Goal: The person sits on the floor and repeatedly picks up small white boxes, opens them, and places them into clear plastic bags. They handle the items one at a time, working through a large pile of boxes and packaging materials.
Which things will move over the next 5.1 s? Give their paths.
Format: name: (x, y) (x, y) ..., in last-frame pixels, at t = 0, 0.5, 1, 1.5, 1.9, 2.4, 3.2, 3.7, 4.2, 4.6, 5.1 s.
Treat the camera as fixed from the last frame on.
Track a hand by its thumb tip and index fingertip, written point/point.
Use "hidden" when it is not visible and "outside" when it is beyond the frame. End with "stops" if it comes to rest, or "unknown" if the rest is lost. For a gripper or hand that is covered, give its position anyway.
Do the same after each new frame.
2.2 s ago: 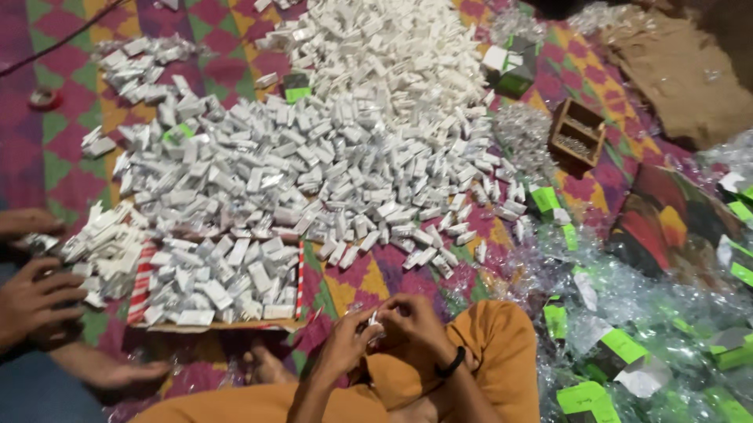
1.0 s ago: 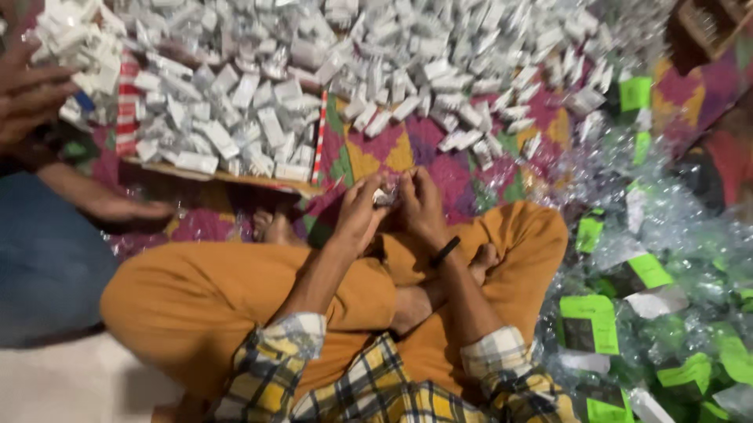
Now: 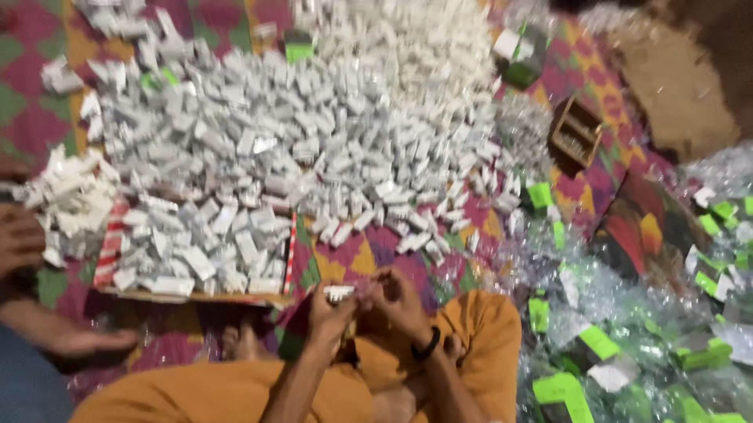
small white plastic switch in clear wrap: (339, 293) (328, 288) (337, 295) (335, 290) (338, 286) (344, 291) (350, 292) (375, 301) hidden hidden hidden
left hand: (359, 298)/(343, 283) (346, 283)/(333, 278) (357, 285)/(345, 285) (348, 280)/(341, 278) (348, 278)/(344, 279) (352, 282)/(344, 283) (353, 284)/(349, 286) (346, 282)/(336, 278) (360, 288)/(346, 271) (364, 306)/(356, 285) (396, 346)/(391, 328)
right hand: (370, 292)/(373, 284) (411, 265)/(420, 260) (365, 300)/(366, 289) (375, 292)/(374, 286) (368, 307)/(366, 304) (363, 297)/(361, 283) (364, 299)/(363, 288) (382, 306)/(383, 298) (434, 248)/(431, 238) (402, 281)/(403, 279) (390, 308)/(401, 307)

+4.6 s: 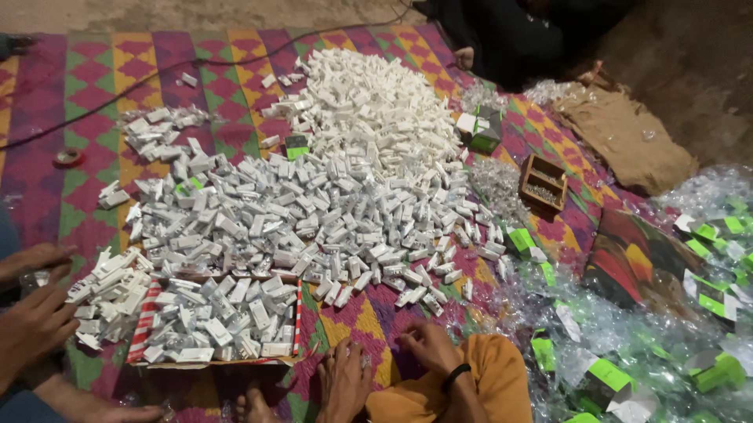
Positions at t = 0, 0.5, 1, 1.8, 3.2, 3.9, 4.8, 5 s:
small white plastic switch in clear wrap: hidden hidden hidden hidden (322, 264) (333, 271) (339, 282) (341, 286)
left hand: (369, 363)/(360, 344) (400, 396)/(395, 381) outside outside (324, 276)/(323, 257) (337, 259)/(348, 254) (342, 273)/(333, 269) (341, 283)/(332, 278)
right hand: (403, 335)/(404, 334) (396, 364)/(407, 363) (386, 392)/(393, 385) (395, 383)/(407, 383) (409, 310)/(397, 310) (359, 272)/(354, 264) (349, 290)/(348, 278) (348, 290)/(351, 286)

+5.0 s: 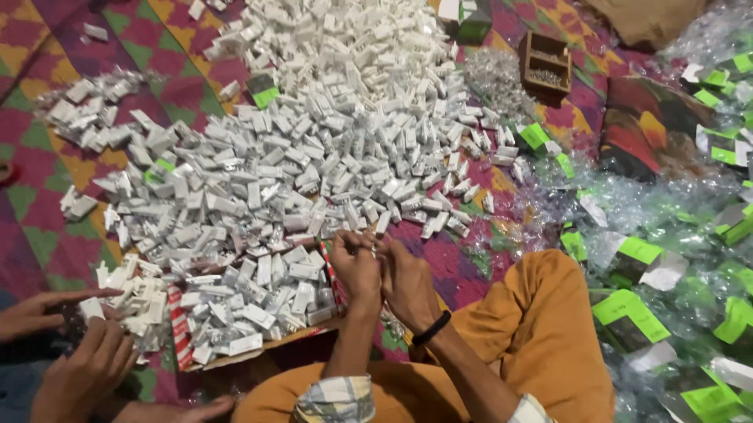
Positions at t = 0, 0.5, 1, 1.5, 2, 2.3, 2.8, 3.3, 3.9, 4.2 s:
small white plastic switch in clear wrap: (372, 249) (384, 256) (387, 261) (389, 283) (380, 289) (387, 276) (393, 280) (428, 230) (399, 283) (407, 264)
left hand: (369, 243)/(359, 241) (376, 249)/(373, 257) (376, 242)/(368, 249) (393, 287)/(379, 272) (387, 277)/(374, 273) (397, 278)/(391, 267) (405, 275)/(395, 271) (401, 284)/(388, 269) (403, 280)/(401, 259) (397, 279)/(396, 256)
right hand: (384, 255)/(386, 248) (398, 274)/(394, 268) (396, 270)/(389, 272) (466, 239)/(450, 238) (419, 264)/(419, 248) (404, 283)/(401, 274) (402, 281)/(408, 275) (438, 230)/(439, 232) (418, 249)/(421, 253) (444, 220)/(453, 214)

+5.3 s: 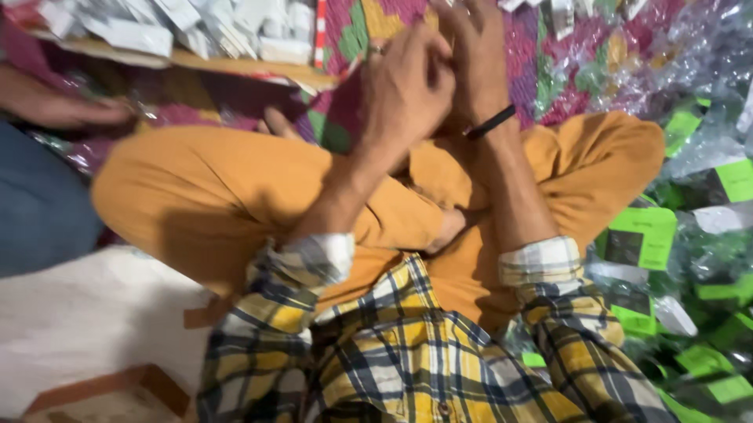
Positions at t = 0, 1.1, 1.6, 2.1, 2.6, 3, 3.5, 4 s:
small white plastic switch in clear wrap: outside outside outside outside (412, 44) (410, 37) (423, 30) (412, 29)
left hand: (442, 63)/(438, 48) (418, 94)/(421, 75) (404, 65)/(408, 16) (442, 96)/(450, 58) (408, 21)/(427, 11) (394, 24)/(407, 24) (410, 13)/(412, 26) (396, 15)/(404, 11)
right hand: (450, 35)/(458, 13) (431, 11)/outside (477, 60)/(466, 43) (505, 1)/outside (468, 42)/(491, 8) (475, 50)/(498, 32) (497, 33)/(493, 25) (482, 24)/outside

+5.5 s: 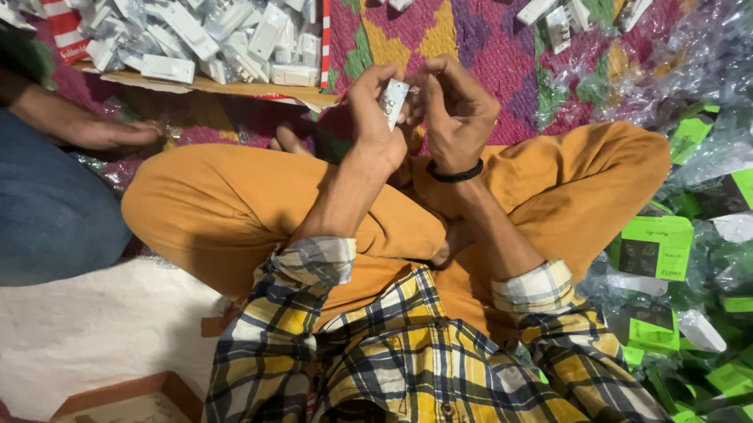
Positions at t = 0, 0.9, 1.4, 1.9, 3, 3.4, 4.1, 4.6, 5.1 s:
small white plastic switch in clear wrap: (393, 102) (385, 88) (388, 95) (398, 89) (417, 87) (417, 64) (423, 72) (405, 81) (407, 94)
left hand: (386, 66)/(393, 80) (382, 55)/(388, 54) (383, 73)/(383, 73) (391, 73)/(394, 80) (418, 66)/(412, 57) (427, 73)/(428, 45) (429, 76)/(422, 61) (409, 50)/(397, 46) (400, 58)/(399, 45)
right hand: (430, 76)/(427, 59) (418, 80)/(421, 73) (428, 101)/(410, 72) (412, 102)/(405, 86) (462, 87)/(457, 78) (480, 75)/(465, 73) (449, 87)/(448, 80) (441, 85)/(438, 69) (426, 103)/(425, 92)

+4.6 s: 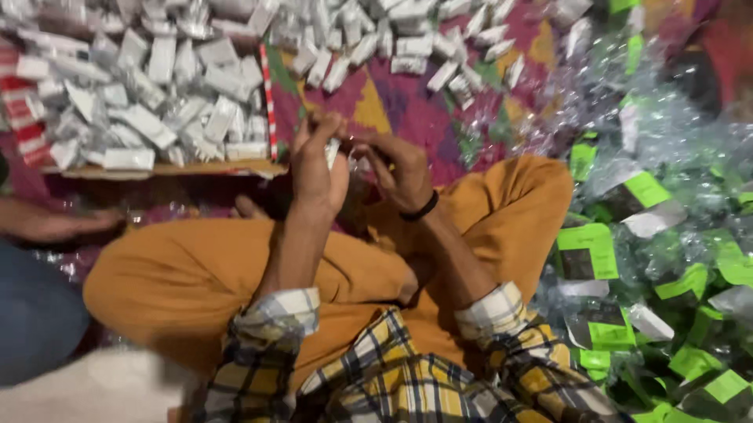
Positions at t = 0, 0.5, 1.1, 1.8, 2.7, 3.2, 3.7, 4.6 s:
small white plastic switch in clear wrap: (333, 152) (339, 161) (342, 161) (346, 162) (372, 139) (393, 159) (383, 157) (392, 169)
left hand: (333, 126)/(323, 124) (328, 132)/(326, 121) (326, 135)/(326, 121) (335, 133)/(333, 123) (388, 137)/(384, 131) (395, 162)/(405, 138) (378, 152)/(376, 150) (383, 180)/(403, 153)
right hand: (364, 150)/(359, 138) (356, 165)/(352, 157) (351, 162)/(346, 151) (413, 144)/(413, 131) (388, 144)/(392, 135) (413, 132)/(413, 133) (391, 164)/(391, 141) (433, 122)/(431, 124)

